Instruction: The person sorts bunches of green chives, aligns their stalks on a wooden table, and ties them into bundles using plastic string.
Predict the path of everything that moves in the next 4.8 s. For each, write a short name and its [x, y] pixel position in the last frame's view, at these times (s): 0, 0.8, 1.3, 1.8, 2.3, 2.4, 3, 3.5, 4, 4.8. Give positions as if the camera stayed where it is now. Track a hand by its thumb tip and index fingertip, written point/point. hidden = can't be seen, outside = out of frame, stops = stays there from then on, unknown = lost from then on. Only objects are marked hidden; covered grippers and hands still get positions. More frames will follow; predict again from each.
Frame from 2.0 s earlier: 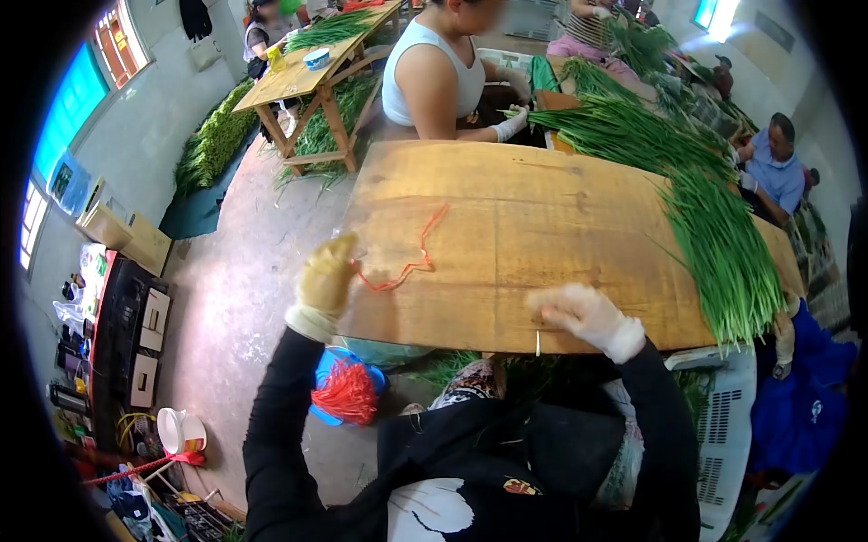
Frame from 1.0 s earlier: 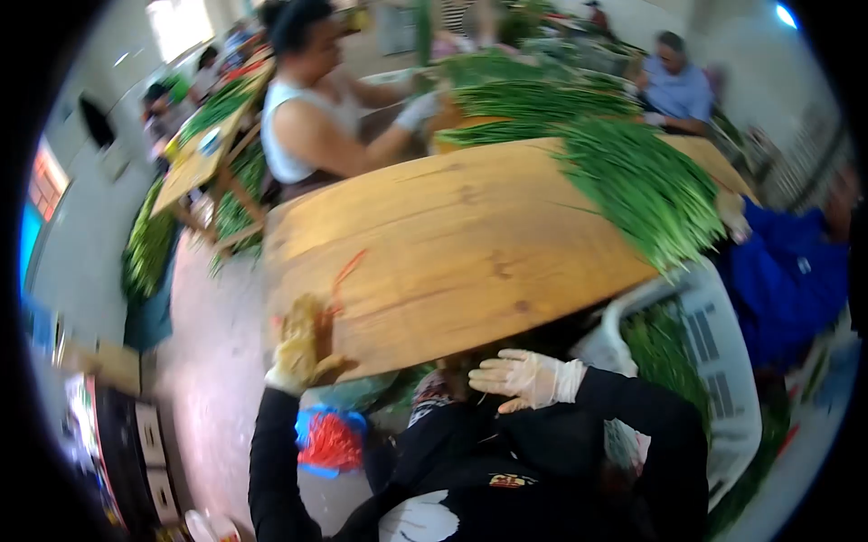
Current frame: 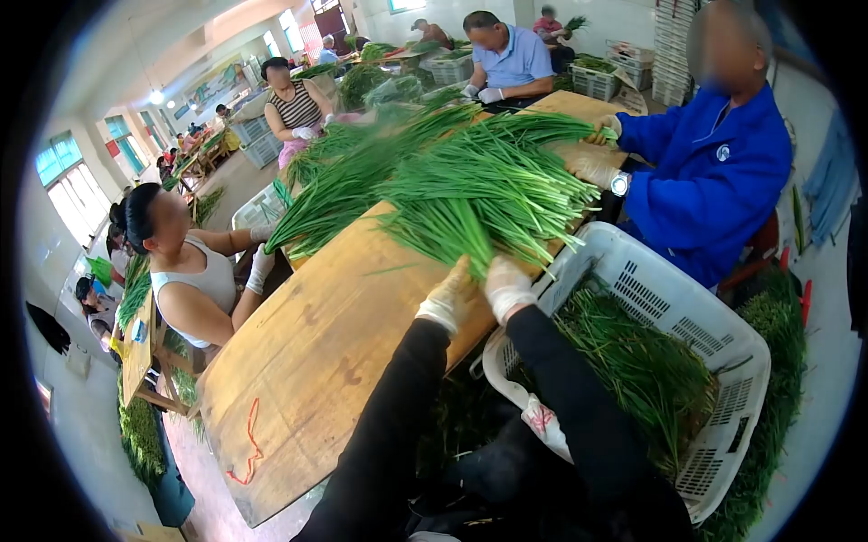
bunch of green chives: [454, 230] [315, 366] [304, 386] [337, 401] [224, 300] [229, 295] [239, 316] [228, 317] [339, 385] [344, 401]
single chive stalk: hidden [389, 357] [390, 411] hidden hidden hidden hidden hidden hidden hidden
left hand: [460, 259]/[464, 271] [332, 406]/[347, 393] [307, 417]/[321, 405] [362, 448]/[370, 435] [293, 398]/[255, 309] [290, 389]/[250, 299] [292, 369]/[290, 342] [265, 367]/[277, 336] [313, 349]/[326, 349] [369, 450]/[383, 439]
right hand: [490, 271]/[498, 268] [417, 353]/[427, 359] [416, 427]/[421, 419] [333, 391]/[341, 400] [222, 389]/[223, 339] [225, 385]/[227, 332] [288, 406]/[261, 312] [321, 412]/[312, 355] [361, 436]/[358, 433] [393, 443]/[394, 437]

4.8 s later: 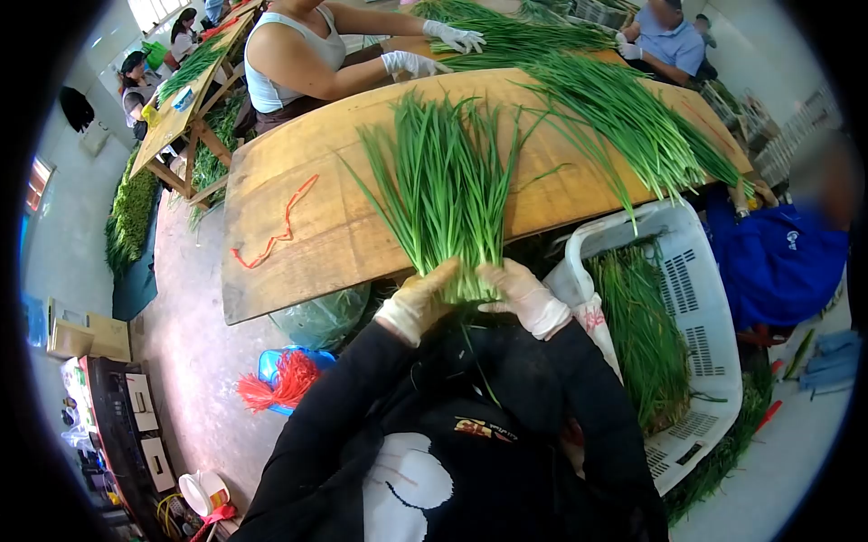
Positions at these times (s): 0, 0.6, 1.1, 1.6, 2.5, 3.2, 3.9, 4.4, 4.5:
left hand: [452, 266]/[463, 263] [471, 259]/[481, 258] [466, 275]/[477, 267] [447, 274]/[464, 272] [455, 272]/[465, 272] [475, 269]/[481, 266] [471, 270]/[479, 267] [469, 270]/[493, 266] [475, 272]/[494, 269]
right hand: [486, 267]/[475, 265] [501, 257]/[488, 263] [495, 267]/[480, 283] [457, 262]/[483, 257] [491, 376]/[493, 384] [491, 277]/[497, 288] [493, 248]/[502, 264] [503, 247]/[497, 262] [498, 248]/[495, 262]

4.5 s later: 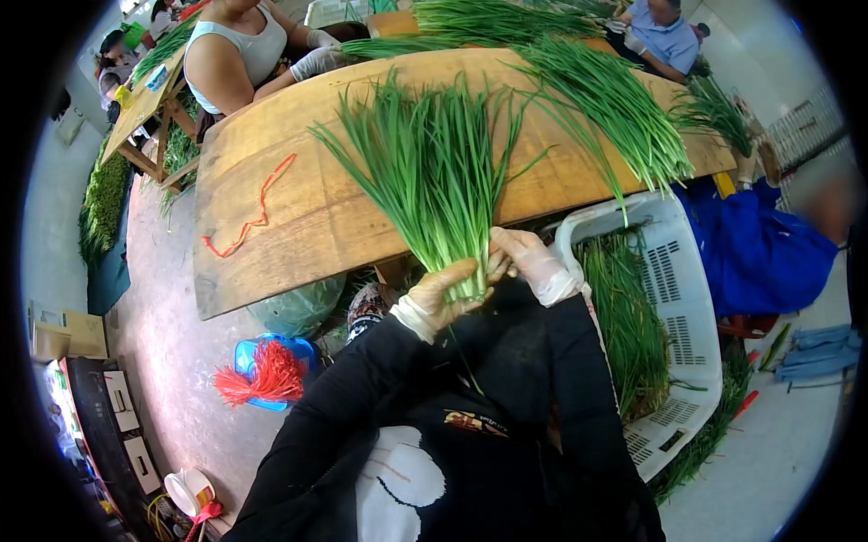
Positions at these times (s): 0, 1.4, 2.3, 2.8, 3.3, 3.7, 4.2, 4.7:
red plastic string: [263, 220] [263, 220] [270, 180] [315, 193] [287, 212] [287, 212] [287, 212] [299, 207]
bunch of green chives: [437, 196] [432, 240] [217, 201] [255, 200] [259, 200] [257, 186] [267, 193] [268, 200]
left hand: [468, 261]/[486, 258] [450, 352]/[473, 350] [237, 242]/[245, 238] [266, 263]/[281, 259] [276, 266]/[288, 266] [286, 267]/[296, 264] [218, 229]/[218, 212] [224, 251]/[224, 251]
right hand: [491, 236]/[487, 251] [457, 270]/[399, 261] [278, 171]/[279, 160] [328, 194]/[331, 191] [288, 202]/[283, 193] [230, 244]/[240, 228] [237, 239]/[241, 226] [329, 185]/[335, 177]

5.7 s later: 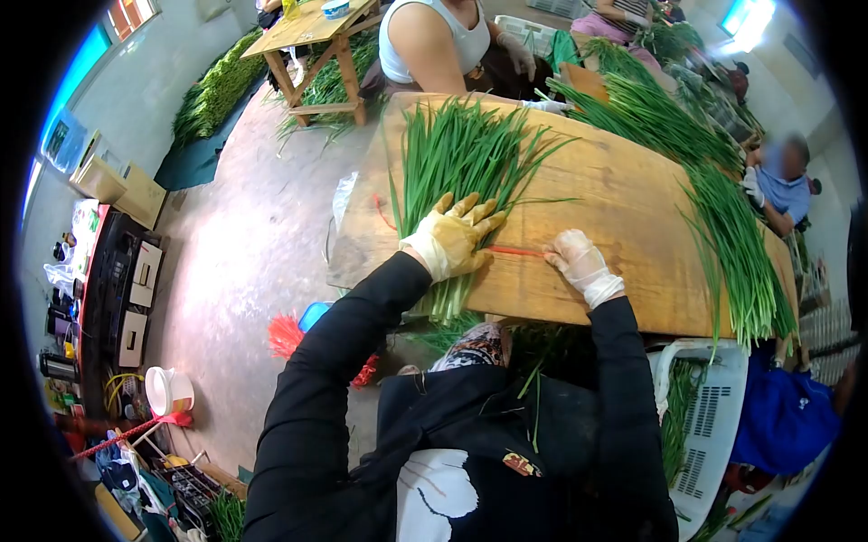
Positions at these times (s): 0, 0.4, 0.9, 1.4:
left hand: [488, 255]/[501, 212] [488, 254]/[503, 214] [375, 192]/[385, 176] [378, 237]/[390, 222]
right hand: [545, 258]/[550, 254] [551, 256]/[552, 247] [631, 292]/[638, 275] [583, 313]/[584, 301]

